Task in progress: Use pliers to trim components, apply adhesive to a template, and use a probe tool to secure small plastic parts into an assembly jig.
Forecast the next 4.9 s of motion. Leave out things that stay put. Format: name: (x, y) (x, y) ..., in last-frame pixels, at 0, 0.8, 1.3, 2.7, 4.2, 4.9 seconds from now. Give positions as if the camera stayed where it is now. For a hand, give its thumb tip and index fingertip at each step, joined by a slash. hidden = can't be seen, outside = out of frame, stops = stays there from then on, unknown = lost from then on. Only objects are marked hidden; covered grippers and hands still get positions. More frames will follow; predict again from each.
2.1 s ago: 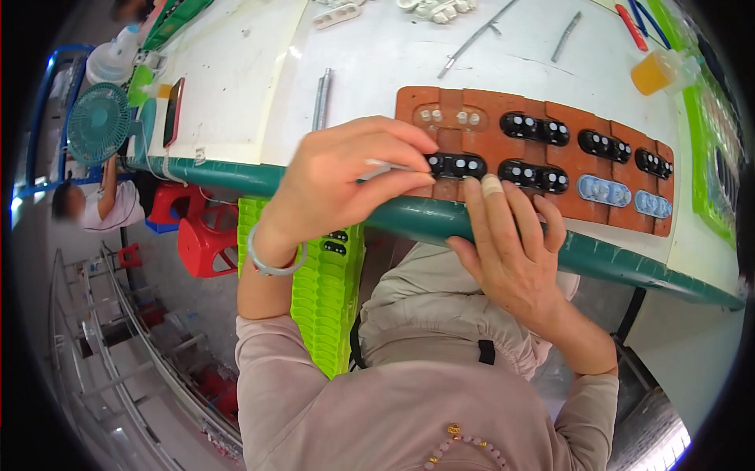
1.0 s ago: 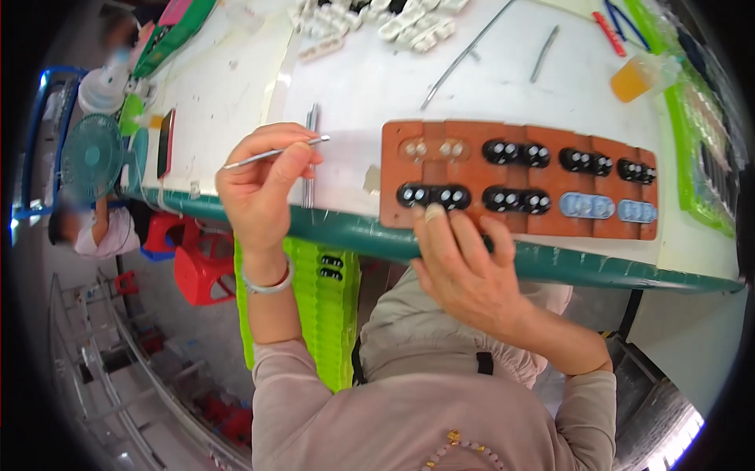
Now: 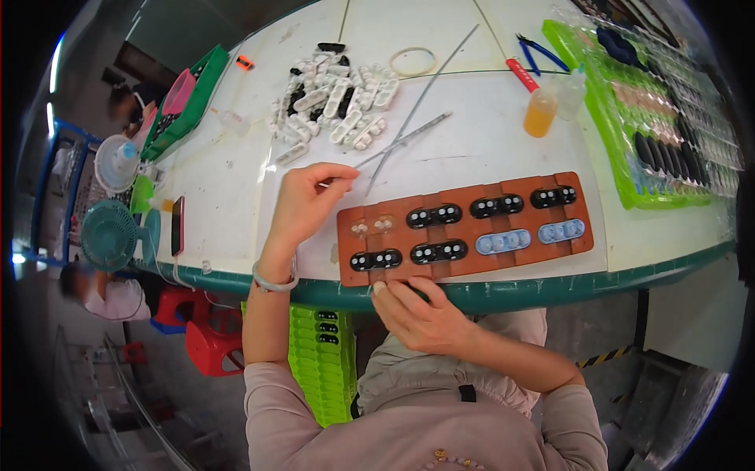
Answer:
thin metal probe rod: (336, 179) (393, 156) hidden hidden (292, 242) (292, 242)
short curved metal rod: (410, 135) (402, 150) (441, 139) (475, 125) stops
amber glue squeeze bottle: (540, 112) (540, 112) hidden hidden (525, 102) (660, 188)
left hand: (344, 183)/(353, 177) (384, 164)/(387, 153) (352, 159)/(355, 163) (341, 154)/(342, 160) (297, 311)/(256, 310) (262, 130)/(250, 114)
right hand: (395, 315)/(381, 297) (415, 152)/(407, 147) (457, 135)/(441, 134) (493, 166)/(485, 149) (528, 117)/(540, 90) (674, 200)/(631, 162)

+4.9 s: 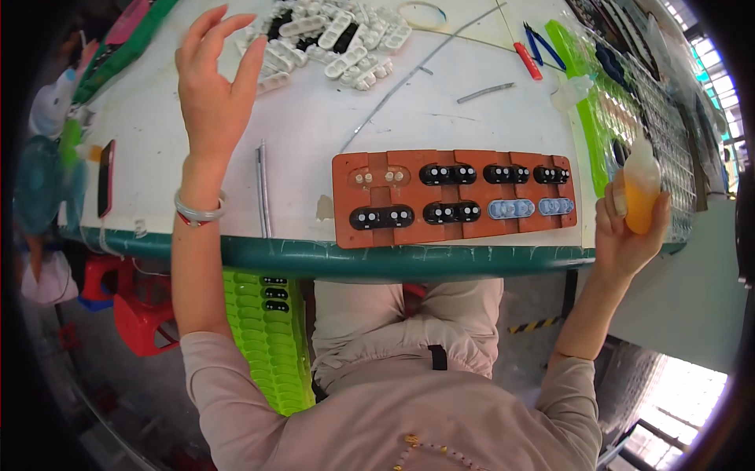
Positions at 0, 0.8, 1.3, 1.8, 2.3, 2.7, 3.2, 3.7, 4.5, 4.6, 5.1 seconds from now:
amber glue squeeze bottle: (641, 192) (533, 214) (519, 205) (519, 203) (517, 203) (549, 218) (537, 211) (567, 217) (578, 219) (576, 218) (600, 229)
left hand: (255, 41)/(246, 18) (293, 73)/(292, 62) (289, 74)/(289, 66) unknown
right hand: (665, 206)/(638, 170) (509, 238)/(550, 187) (491, 223)/(525, 181) (496, 218)/(528, 181) (494, 217)/(526, 178) (546, 223)/(560, 195) (514, 218)/(547, 188) (564, 221)/(577, 201) (571, 219)/(586, 204) (566, 218)/(585, 201) (600, 229)/(606, 213)

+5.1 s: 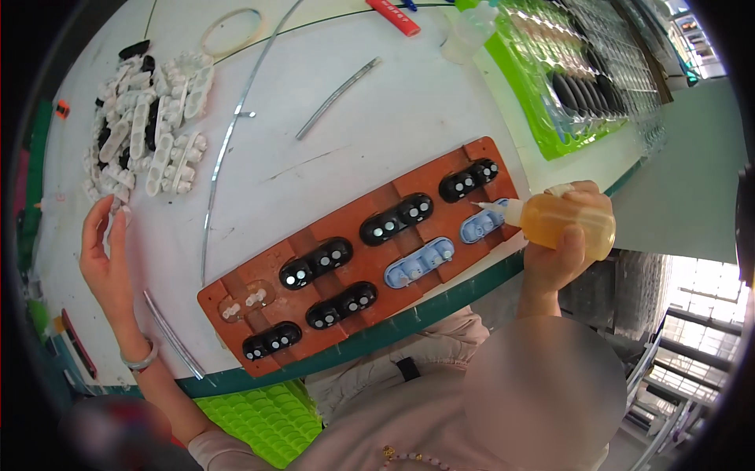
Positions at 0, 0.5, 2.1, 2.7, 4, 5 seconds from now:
amber glue squeeze bottle: (563, 224) (547, 211) (388, 379) (375, 367) (438, 341) (465, 319)
left hand: (115, 218)/(108, 200) (114, 217)/(108, 200) (121, 204)/(113, 183) (117, 208)/(105, 190) (125, 205)/(117, 185) (123, 205)/(116, 188)
right hand: (562, 233)/(566, 191) (527, 215)/(551, 184) (392, 422)/(401, 361) (363, 413)/(379, 339) (407, 383)/(449, 312) (429, 361)/(473, 293)

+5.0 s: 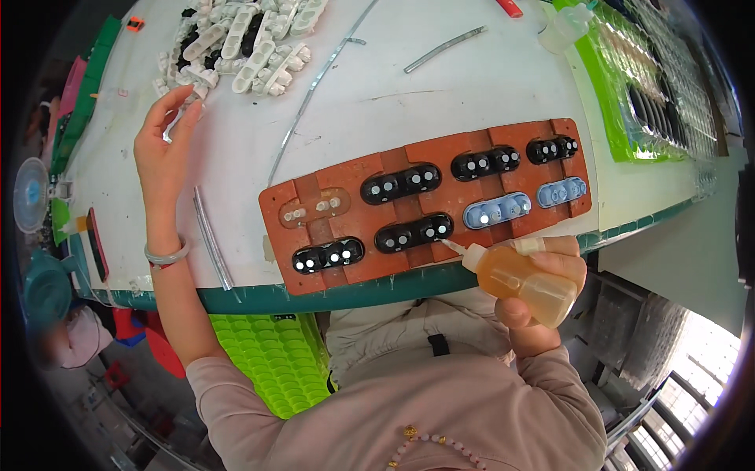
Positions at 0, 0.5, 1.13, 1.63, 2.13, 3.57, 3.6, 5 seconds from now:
amber glue squeeze bottle: (523, 281) (578, 286) (608, 273) (600, 265) (598, 262) (608, 269) (604, 269) (610, 270)
left hand: (195, 106)/(190, 90) (186, 109)/(181, 95) (175, 114)/(171, 99) (177, 111)/(173, 96) (176, 112)/(173, 96) (182, 111)/(177, 95) stops
right hand: (477, 319)/(535, 257) (579, 317)/(591, 258) (613, 292)/(619, 248) (597, 284)/(610, 242) (596, 271)/(609, 239) (611, 289)/(615, 247) (611, 287)/(616, 246) (622, 286)/(621, 244)

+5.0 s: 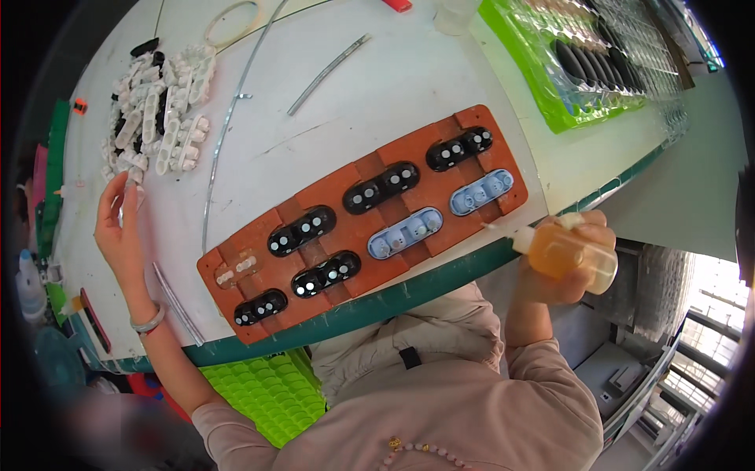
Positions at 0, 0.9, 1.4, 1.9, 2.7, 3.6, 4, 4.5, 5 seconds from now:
amber glue squeeze bottle: (569, 256) (571, 231) (609, 203) (455, 27) (415, 46) stops
black oval plastic part: (301, 230) (301, 230) (301, 230) (301, 230) (301, 230) (293, 165) (206, 414) (359, 426) (304, 380)
black oval plastic part: (459, 148) (459, 148) (459, 148) (459, 148) (459, 148) (465, 113) (485, 265) (281, 343) (281, 357)
left hand: (128, 191)/(122, 176) (119, 195)/(115, 181) (122, 194)/(115, 179) (183, 250)/(169, 222) (286, 248)/(273, 223) (321, 175)/(275, 164) (224, 404)/(195, 388) (362, 425)/(364, 423) (310, 376)/(298, 383)
right hand: (582, 274)/(577, 223) (572, 233)/(580, 203) (605, 212)/(622, 187) (449, 33)/outside (492, 133)/(477, 96) (486, 106)/(474, 83) (514, 196)/(496, 165) (288, 341)/(287, 330) (282, 348)/(272, 336)

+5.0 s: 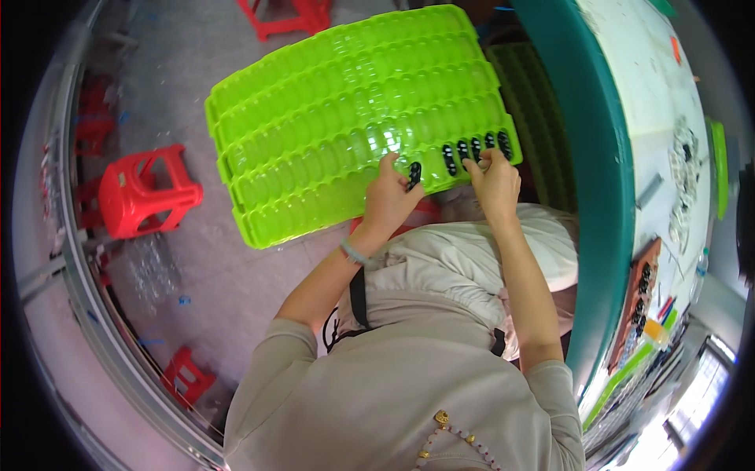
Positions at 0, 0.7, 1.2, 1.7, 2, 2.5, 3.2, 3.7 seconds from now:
black oval plastic part: (645, 279) (645, 279) (631, 273) (671, 254) (462, 125) (392, 182) hidden hidden
black oval plastic part: (414, 175) (452, 177) (487, 180) (487, 180) (487, 180) hidden hidden hidden
black oval plastic part: (637, 311) (637, 311) (628, 303) (647, 315) (591, 275) (419, 160) hidden hidden
black oval plastic part: (641, 327) (641, 327) (641, 327) (641, 327) (641, 327) (641, 327) (641, 327) (632, 314)
left hand: (419, 186)/(394, 159) (562, 195)/(574, 164) (625, 268)/(633, 259) (658, 251)/(670, 242) (453, 145)/(452, 134) (395, 197)/(378, 179) (515, 190)/(520, 164) (619, 323)/(629, 309)
right hand: (471, 165)/(487, 158) (620, 331)/(645, 326) (621, 310)/(637, 300) (640, 324)/(655, 311) (588, 288)/(616, 267) (417, 172)/(432, 155) (614, 343)/(625, 339) (609, 383)/(617, 380)

